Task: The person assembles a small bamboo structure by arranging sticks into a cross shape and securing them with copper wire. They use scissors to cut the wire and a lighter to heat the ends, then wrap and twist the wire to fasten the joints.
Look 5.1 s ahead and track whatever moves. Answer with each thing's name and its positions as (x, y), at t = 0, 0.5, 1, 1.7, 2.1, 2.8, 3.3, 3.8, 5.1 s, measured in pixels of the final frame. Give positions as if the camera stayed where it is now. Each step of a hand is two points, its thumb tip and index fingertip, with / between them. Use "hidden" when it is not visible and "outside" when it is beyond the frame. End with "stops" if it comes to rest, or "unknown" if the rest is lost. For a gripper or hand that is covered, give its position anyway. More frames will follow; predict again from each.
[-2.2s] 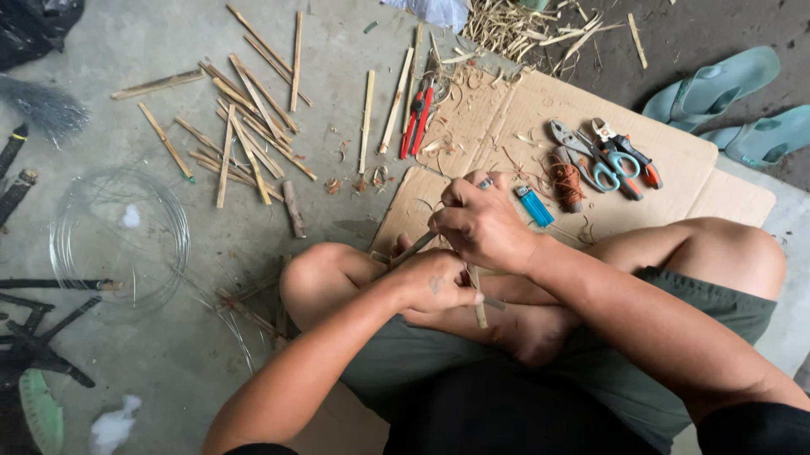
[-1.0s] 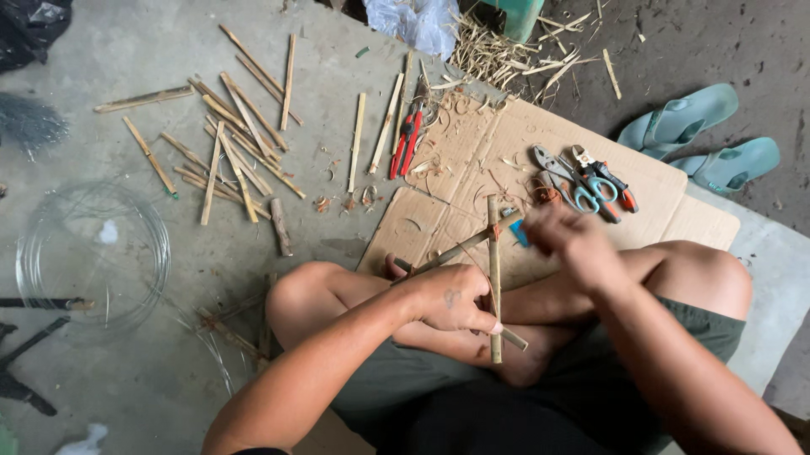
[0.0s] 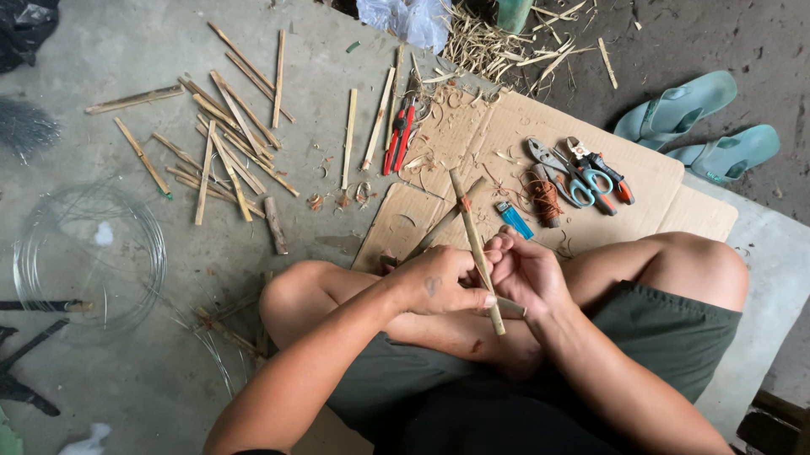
triangular bamboo stick frame: (463, 246) (431, 231) (426, 231) (426, 255) (423, 268) (415, 247) (430, 211) (440, 219) (386, 188)
short piece of copper-colored wire: (491, 288) (482, 266) (480, 269) hidden hidden hidden (446, 245) (463, 256) (444, 227)
left hand: (486, 305)/(484, 287) (471, 272)/(457, 256) (467, 273)/(463, 256) (442, 302)/(438, 291) (444, 316)/(429, 315) (458, 299)/(448, 277) (442, 250)/(442, 238) (457, 258)/(456, 246) (428, 222)/(420, 212)
right hand: (508, 234)/(508, 235) (518, 229)/(524, 229) (533, 233)/(535, 238) (446, 269)/(437, 263) (440, 269)/(427, 257) (446, 252)/(448, 244) (522, 170)/(504, 160) (469, 223)/(457, 213) (473, 248)/(469, 251)

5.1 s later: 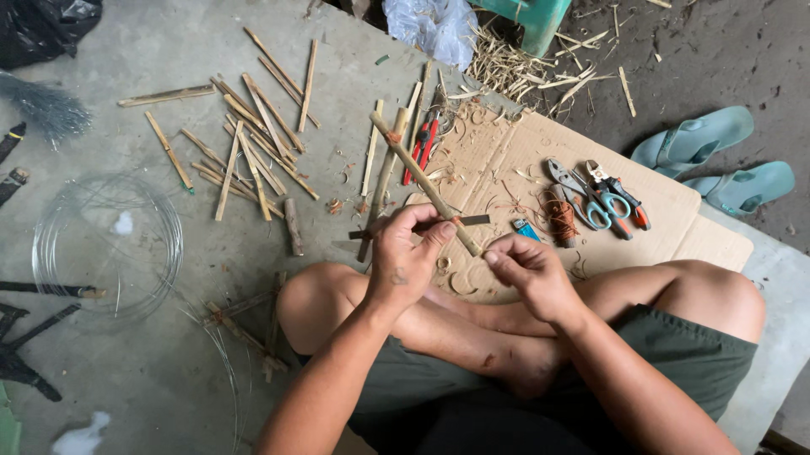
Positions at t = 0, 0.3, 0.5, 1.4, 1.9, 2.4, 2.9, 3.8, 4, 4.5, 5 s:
triangular bamboo stick frame: (415, 192) (405, 190) (425, 199) (416, 197) (454, 221) (446, 226) (475, 286) (485, 287) (482, 286) (479, 282) (485, 278)
short piece of copper-colored wire: (466, 235) (470, 240) (482, 255) (459, 235) (491, 248) (488, 228) (482, 234) (487, 241) (487, 243) (492, 244) (493, 240)
left hand: (455, 229)/(447, 217) (452, 226)/(439, 218) (468, 247)/(456, 234) (461, 226)/(446, 219) (480, 250)/(476, 239) (473, 243)/(473, 223) (479, 249)/(471, 234) (476, 245)/(486, 229) (479, 245)/(489, 232) (482, 243)/(491, 231) (486, 243)/(485, 238)
right hand: (494, 257)/(490, 260) (506, 278)/(507, 276) (511, 270)/(505, 263) (462, 262)/(459, 254) (495, 234)/(491, 236) (501, 237)/(498, 237) (492, 232)/(489, 251) (489, 258)/(493, 249) (488, 255)/(494, 252) (502, 240)/(500, 248) (502, 230)/(506, 243)

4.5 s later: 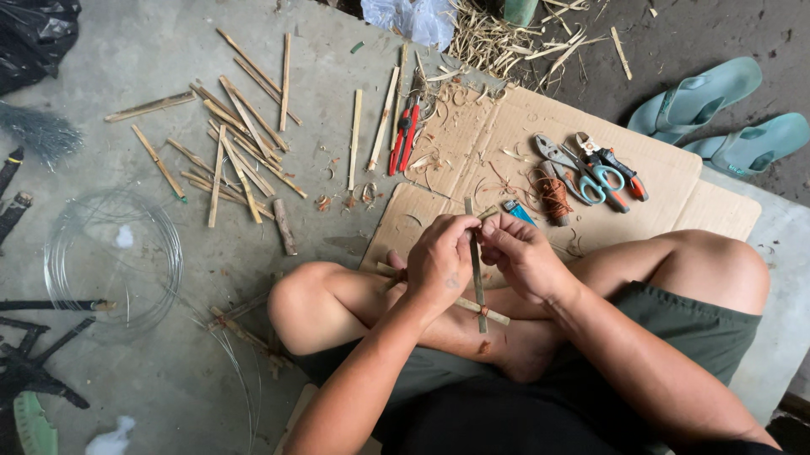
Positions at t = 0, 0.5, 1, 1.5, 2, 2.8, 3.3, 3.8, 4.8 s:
triangular bamboo stick frame: (466, 272) (473, 267) (475, 256) (474, 255) (477, 253) (477, 256) (462, 234) (456, 242) (448, 218)
short piece of copper-colored wire: (477, 233) (479, 228) (477, 215) (477, 211) (479, 212) (485, 214) (494, 220) (479, 222) (491, 216)
left hand: (466, 232)/(474, 220) (471, 231)/(469, 227) (469, 212)/(465, 209) (468, 203)/(464, 203) (471, 204)/(464, 205) (473, 208)/(468, 209) (481, 224)/(478, 221) (474, 218)/(470, 216) (485, 214)/(486, 211)
right hand: (488, 227)/(486, 235) (489, 216)/(494, 229) (485, 215)/(489, 225) (490, 212)/(494, 209) (489, 212)/(495, 211) (506, 201)/(517, 196) (515, 208)/(523, 202) (505, 219)/(507, 202) (495, 220)/(497, 216)

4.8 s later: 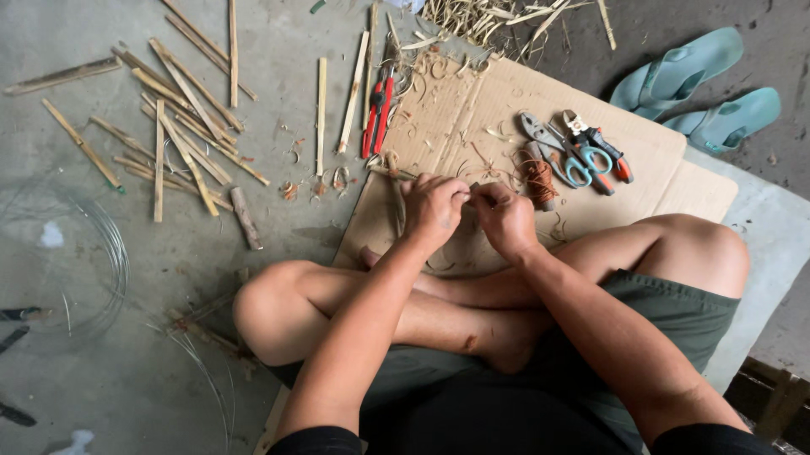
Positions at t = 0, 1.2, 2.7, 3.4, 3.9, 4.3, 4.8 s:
short piece of copper-colored wire: (470, 196) (465, 200) (456, 231) (449, 237) (446, 237) (448, 234) (449, 231)
left hand: (464, 194)/(464, 191) (456, 207)/(458, 183) (453, 236)/(445, 228) (441, 242)/(432, 242) (440, 240)/(428, 239) (440, 239)/(429, 239) (441, 230)/(437, 228)
right hand: (475, 199)/(476, 195) (469, 206)/(467, 203) (462, 227)/(463, 229) (457, 228)/(463, 229) (457, 225)/(460, 229) (467, 219)/(460, 226) (456, 226)/(460, 231)

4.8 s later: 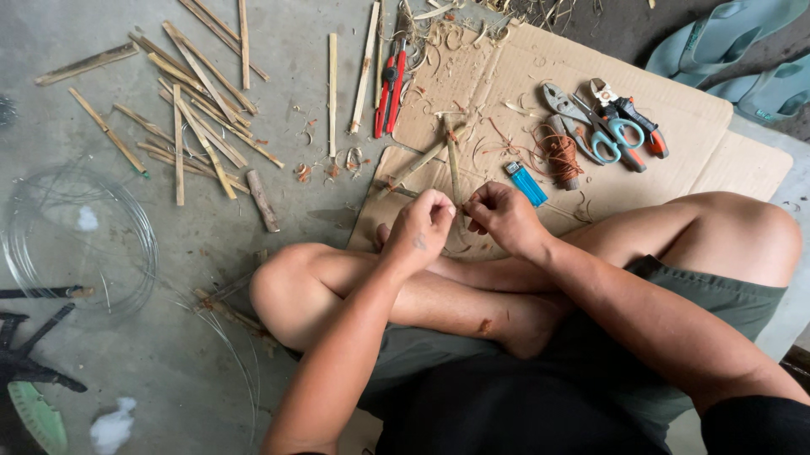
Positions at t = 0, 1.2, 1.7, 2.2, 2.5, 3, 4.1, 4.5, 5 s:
triangular bamboo stick frame: (433, 172) (433, 185) (425, 185) (427, 187) (429, 185) (426, 183) (275, 277) (259, 274) (265, 269)
short piece of copper-colored wire: (459, 210) (466, 206) (461, 213) (462, 219) (454, 217) (457, 209) (328, 287) stops
left hand: (450, 209)/(446, 207) (463, 206)/(459, 210) (461, 209)/(456, 212) (458, 220)/(456, 217) (450, 219)/(440, 202) (455, 209)/(450, 196) (318, 291)/(318, 293) (312, 295)/(308, 297) (331, 288)/(304, 262)
right hand: (467, 205)/(472, 210) (470, 203)/(474, 209) (467, 208)/(469, 211) (466, 211)/(470, 209) (461, 216)/(464, 213) (466, 209)/(470, 206) (332, 277)/(337, 276) (337, 283)/(339, 279) (332, 290)/(319, 288)

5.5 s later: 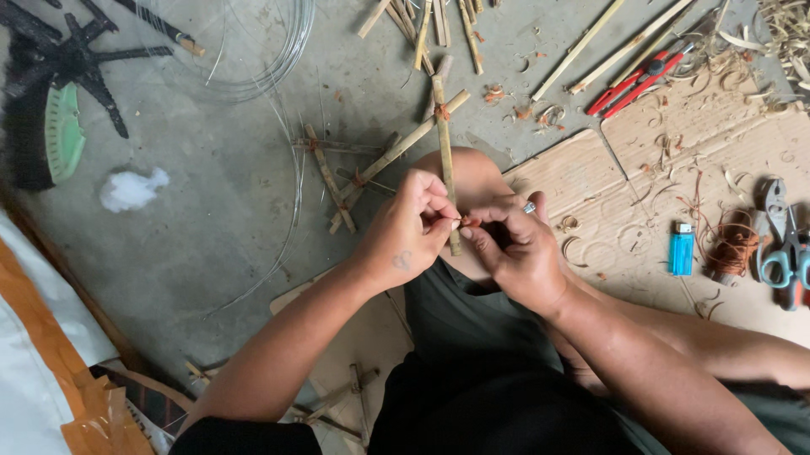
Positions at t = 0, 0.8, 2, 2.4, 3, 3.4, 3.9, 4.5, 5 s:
left hand: (453, 222)/(440, 192) (462, 227)/(460, 193) (460, 218)/(439, 194) (462, 218)/(443, 196) (464, 220)/(445, 196) (466, 222)/(448, 196) (466, 225)/(457, 206) stops
right hand: (467, 233)/(473, 219) (473, 225)/(482, 213) (475, 229)/(480, 214) (477, 229)/(481, 220) (472, 229)/(478, 211) (486, 243)/(476, 229) (479, 226)/(478, 213) stops

